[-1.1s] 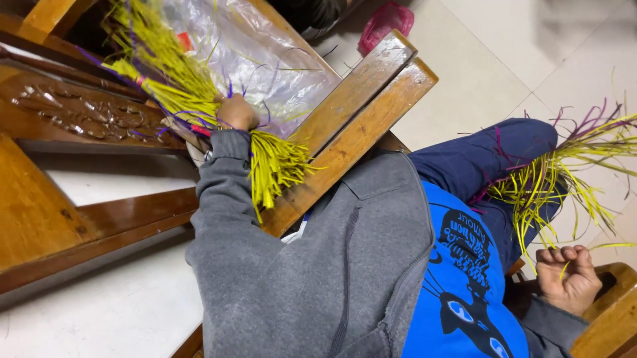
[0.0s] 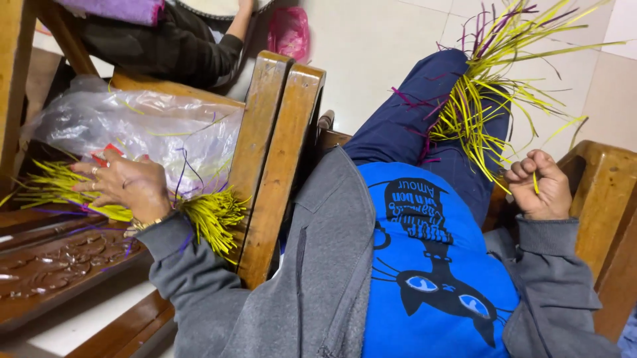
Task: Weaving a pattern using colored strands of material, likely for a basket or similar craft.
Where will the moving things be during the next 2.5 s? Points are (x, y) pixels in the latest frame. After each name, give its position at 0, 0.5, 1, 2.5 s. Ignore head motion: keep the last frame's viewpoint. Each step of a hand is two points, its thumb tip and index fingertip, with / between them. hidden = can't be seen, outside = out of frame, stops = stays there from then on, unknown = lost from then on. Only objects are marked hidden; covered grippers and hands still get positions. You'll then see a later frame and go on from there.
single yellow strand: (535, 182) (467, 161) (470, 170) (566, 129)
partly woven yellow and purple piece: (472, 92) (472, 92) (472, 92) (530, 72)
left hand: (146, 162)/(113, 156) (450, 174)/(471, 166) (459, 171)/(454, 172) (506, 95)/(522, 84)
right hand: (536, 153)/(534, 160) (472, 170)/(468, 164) (473, 171)/(469, 169) (563, 133)/(565, 134)

